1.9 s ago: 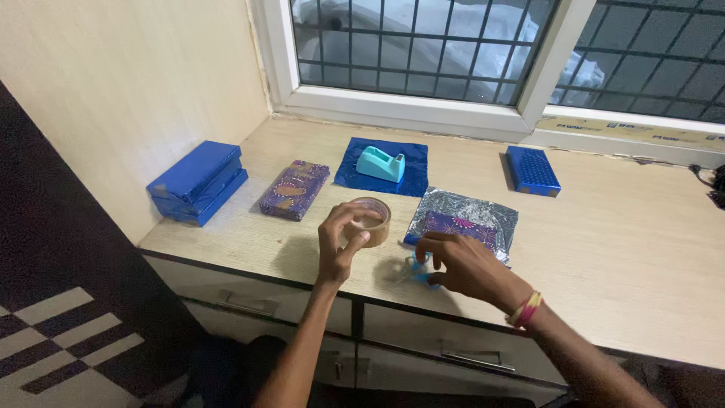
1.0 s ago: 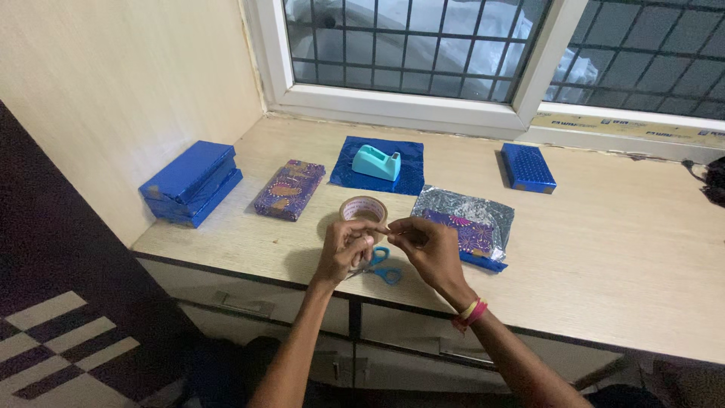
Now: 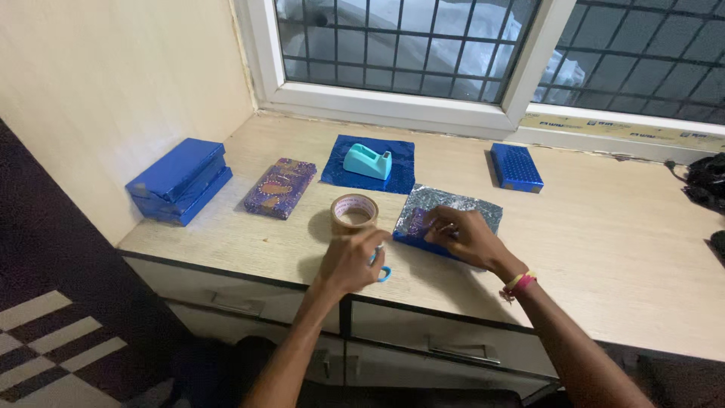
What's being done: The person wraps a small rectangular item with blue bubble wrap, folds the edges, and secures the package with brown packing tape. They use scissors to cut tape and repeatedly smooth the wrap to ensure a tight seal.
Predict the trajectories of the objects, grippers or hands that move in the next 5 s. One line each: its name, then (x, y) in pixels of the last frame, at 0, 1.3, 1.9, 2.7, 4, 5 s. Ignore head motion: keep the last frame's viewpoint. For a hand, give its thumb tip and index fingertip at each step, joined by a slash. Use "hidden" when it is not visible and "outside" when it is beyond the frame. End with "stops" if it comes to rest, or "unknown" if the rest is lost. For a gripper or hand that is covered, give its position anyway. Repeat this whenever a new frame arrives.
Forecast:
left hand: (383, 248)/(389, 238) (406, 237)/(415, 233) (398, 240)/(411, 233) (400, 227)/(409, 225) (414, 228)/(402, 214) (421, 241)/(410, 215)
right hand: (433, 237)/(425, 223) (441, 227)/(437, 201) (421, 229)/(417, 207) (424, 237)/(427, 210) (418, 232)/(432, 212) (423, 231)/(430, 218)

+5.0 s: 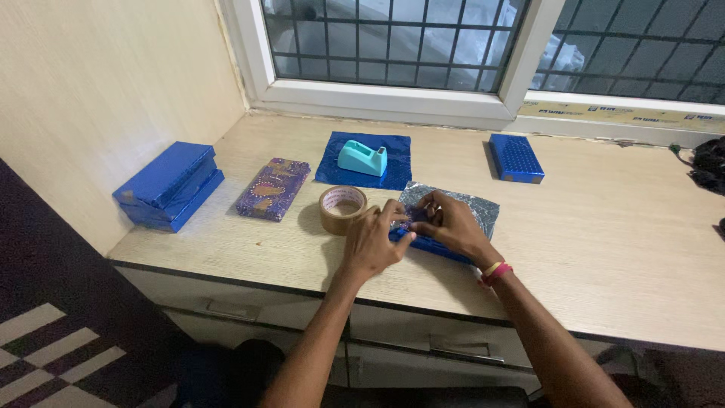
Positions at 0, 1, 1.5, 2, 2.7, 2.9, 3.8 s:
left hand: (413, 236)/(400, 210) (397, 220)/(392, 200) (418, 208)/(398, 206) (388, 191)/(384, 201) (426, 214)/(419, 204) (462, 234)/(443, 196) (467, 238)/(448, 212)
right hand: (415, 226)/(422, 211) (429, 211)/(432, 198) (432, 210)/(431, 193) (425, 221)/(425, 201) (441, 203)/(431, 198) (459, 194)/(456, 182) (460, 205)/(467, 196)

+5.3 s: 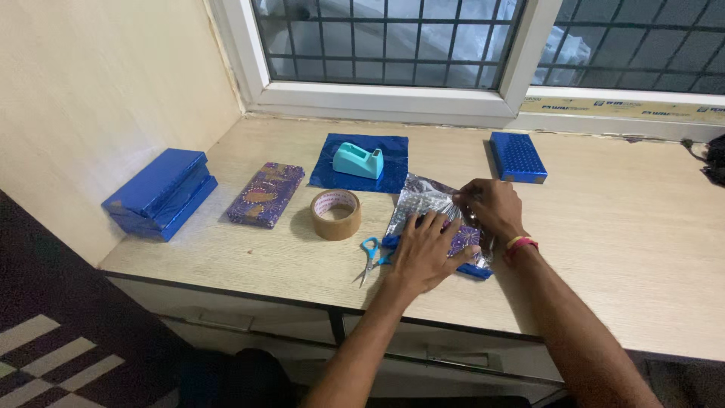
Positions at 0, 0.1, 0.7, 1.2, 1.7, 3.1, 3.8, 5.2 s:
left hand: (477, 252)/(455, 221) (479, 252)/(454, 219) (478, 254)/(455, 225) (468, 256)/(445, 216) (471, 253)/(441, 223) (457, 257)/(446, 231) (446, 240)/(440, 232) (423, 237)/(431, 237)
right hand: (456, 198)/(460, 195) (454, 198)/(461, 195) (456, 193)/(462, 193) (465, 188)/(468, 182) (465, 214)/(462, 201) (463, 256)/(458, 232) (475, 243)/(469, 229) (470, 244)/(463, 230)

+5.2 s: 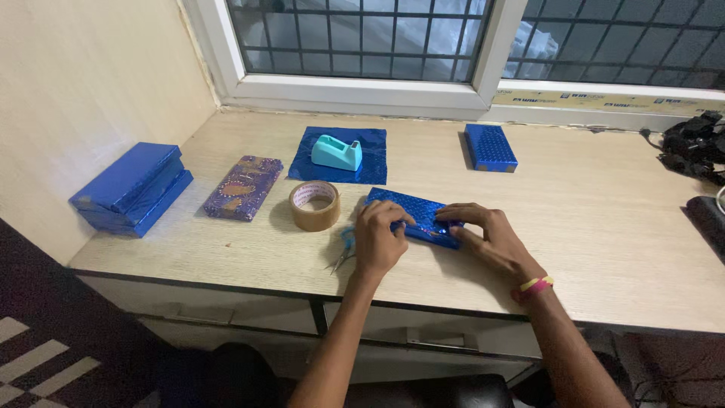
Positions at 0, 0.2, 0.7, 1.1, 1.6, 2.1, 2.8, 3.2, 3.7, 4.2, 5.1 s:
purple box with blue foil wrap: (417, 218) (417, 217) (416, 216) (417, 216) (421, 217) (433, 218) (430, 226) (430, 228) (430, 228) (430, 226) (424, 220)
left hand: (402, 225)/(409, 225) (411, 231)/(417, 232) (413, 227)/(413, 217) (411, 224)/(409, 221) (397, 219)/(391, 210) (435, 232)/(403, 202) (441, 264)/(405, 209) (441, 263)/(408, 199) (443, 263)/(408, 199) (450, 253)/(407, 211) (394, 210)/(394, 185)
right hand: (447, 231)/(441, 218) (445, 242)/(439, 219) (447, 240)/(441, 221) (442, 241)/(441, 220) (441, 236)/(442, 220) (501, 194)/(486, 195) (469, 220)/(492, 203) (475, 225)/(495, 211) (478, 211)/(499, 199) (453, 197)/(467, 188) (435, 236)/(443, 211)

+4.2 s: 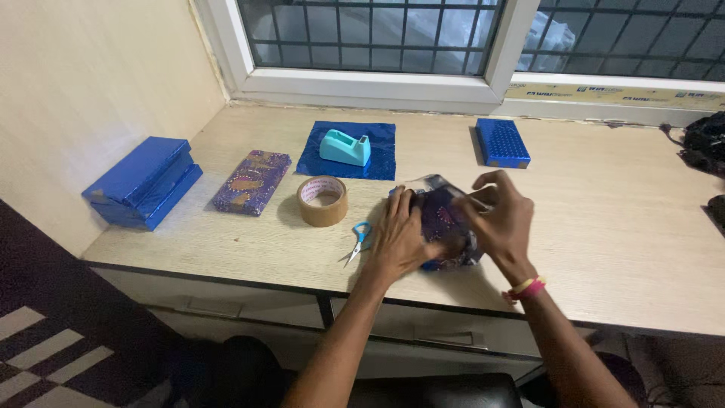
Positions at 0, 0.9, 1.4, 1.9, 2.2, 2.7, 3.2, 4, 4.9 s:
left hand: (458, 249)/(414, 207) (401, 205)/(401, 180) (424, 220)/(433, 214) (416, 221)/(431, 221) (427, 223)/(435, 223) (434, 233)/(435, 231) (423, 226)/(438, 220) (424, 219)/(410, 214) (396, 208)/(392, 191)
right hand: (461, 193)/(476, 184) (442, 232)/(451, 207) (464, 228)/(463, 213) (462, 244)/(457, 232) (470, 239)/(463, 231) (472, 238)/(465, 230) (470, 239)/(453, 219) (463, 239)/(443, 223) (465, 239)/(444, 227)

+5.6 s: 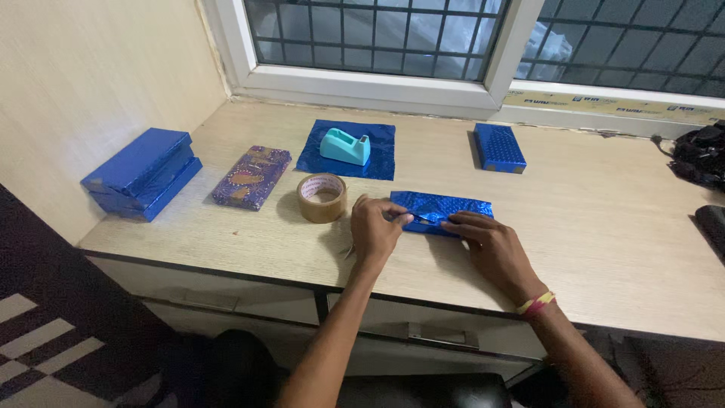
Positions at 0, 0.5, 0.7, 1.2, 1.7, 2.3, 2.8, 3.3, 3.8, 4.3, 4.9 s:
left hand: (413, 218)/(404, 213) (417, 229)/(436, 211) (421, 224)/(429, 219) (417, 228)/(424, 226) (417, 230)/(422, 228) (407, 227)/(416, 226) (318, 223)/(309, 187) (328, 218)/(324, 200) (319, 218)/(325, 207) (328, 218)/(324, 195) (442, 233)/(445, 203)
right hand: (462, 239)/(442, 225) (463, 239)/(444, 228) (462, 235)/(447, 218) (454, 241)/(451, 227) (452, 240)/(451, 231) (459, 236)/(455, 230) (464, 226)/(464, 208) (367, 222)/(366, 205) (340, 210)/(338, 205) (461, 220)/(458, 222) (488, 226)/(493, 217)

